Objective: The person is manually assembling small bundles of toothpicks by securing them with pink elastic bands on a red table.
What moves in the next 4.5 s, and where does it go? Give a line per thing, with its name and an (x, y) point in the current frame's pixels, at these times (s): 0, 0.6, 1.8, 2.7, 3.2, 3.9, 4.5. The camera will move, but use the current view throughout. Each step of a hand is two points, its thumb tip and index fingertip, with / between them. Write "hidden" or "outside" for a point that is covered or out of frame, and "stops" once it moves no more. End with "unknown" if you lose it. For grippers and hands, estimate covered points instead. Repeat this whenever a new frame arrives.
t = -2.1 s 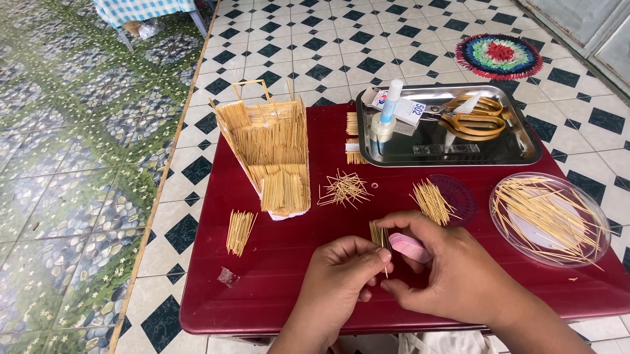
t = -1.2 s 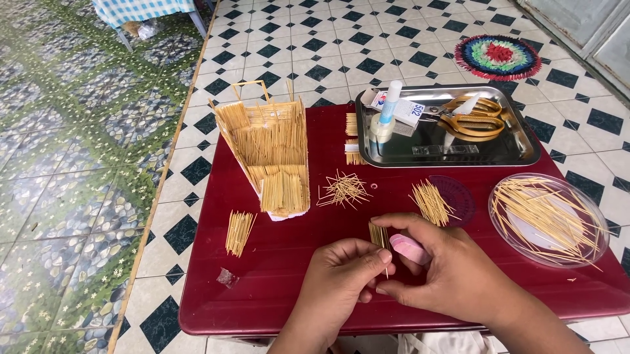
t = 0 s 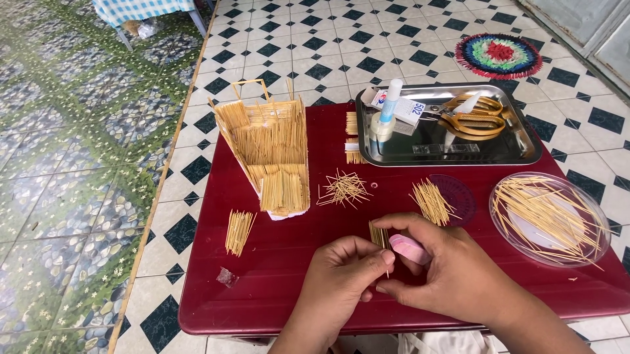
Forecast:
pink nail clipper: (408, 249) (410, 246) (555, 199) (501, 185) (427, 224) (393, 243) (405, 221)
wooden toothpick: hidden hidden hidden (463, 226) (385, 238) (389, 246) (394, 244)
left hand: (392, 253)/(388, 261) (384, 248)/(387, 253) (359, 230)/(374, 233) (382, 244)/(391, 244) (388, 252)/(393, 249) (393, 260)/(397, 261) (391, 255)/(395, 258)
right hand: (383, 289)/(374, 227) (385, 285)/(378, 217) (545, 207)/(564, 228) (472, 201)/(466, 203) (428, 213)/(410, 225) (397, 249)/(397, 268) (412, 226)/(394, 233)

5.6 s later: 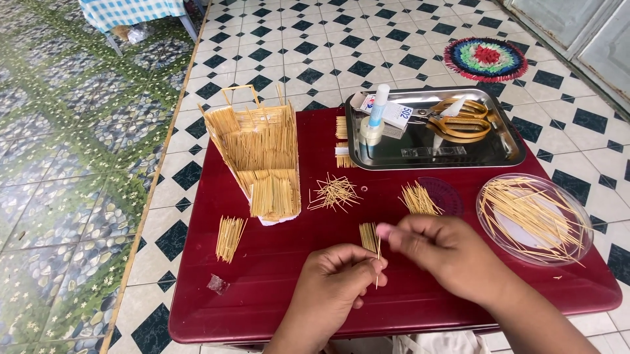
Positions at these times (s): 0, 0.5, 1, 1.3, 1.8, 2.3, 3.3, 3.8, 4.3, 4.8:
pink nail clipper: (385, 231) (386, 241) (416, 237) (405, 251) stops
right hand: (387, 237)/(395, 262) (393, 245)/(400, 267) (395, 258)/(390, 236) (378, 291)/(364, 226) (377, 291)/(365, 229) (377, 292)/(364, 230) (376, 291)/(364, 230) (375, 290)/(366, 229) (378, 294)/(369, 221) (378, 288)/(369, 229)

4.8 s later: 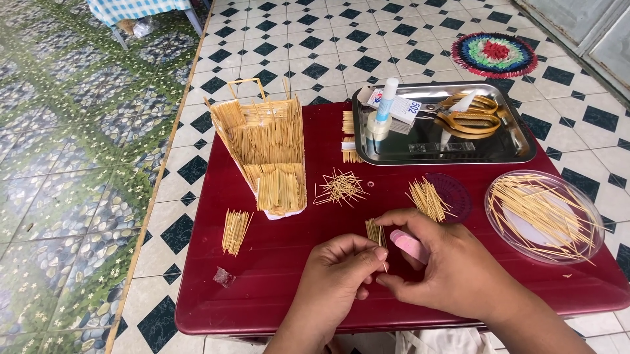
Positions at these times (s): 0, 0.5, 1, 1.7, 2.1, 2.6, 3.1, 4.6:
pink nail clipper: (408, 245) (409, 244) (408, 246) (409, 247) (408, 247) (408, 247) (439, 214) (543, 199)
wooden toothpick: (382, 251) (383, 250) (382, 251) (381, 251) (381, 252) (381, 251) (404, 199) hidden
left hand: (385, 251)/(385, 258) (384, 250)/(386, 257) (384, 250)/(386, 257) (389, 252)/(382, 261) (384, 251)/(389, 258) (387, 251)/(383, 260) (369, 232)/(372, 233) (364, 234)/(374, 236)
right hand: (384, 283)/(376, 225) (386, 282)/(378, 226) (384, 287)/(373, 224) (381, 285)/(372, 225) (382, 287)/(373, 225) (381, 284)/(373, 223) (414, 220)/(434, 236) (530, 194)/(554, 226)

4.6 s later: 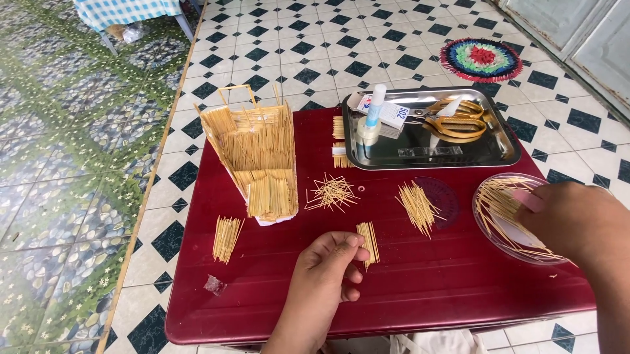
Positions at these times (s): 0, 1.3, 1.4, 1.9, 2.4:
pink nail clipper: (529, 201) (409, 231) (395, 231) (393, 220) (378, 250)
left hand: (355, 239)/(365, 241) (377, 258)/(381, 254) (379, 257)/(379, 256) (387, 268)/(386, 267) (384, 265)/(384, 271)
right hand: (517, 196)/(540, 227) (402, 216)/(397, 240) (393, 234)/(396, 256) (395, 227)/(404, 249) (381, 255)/(381, 274)

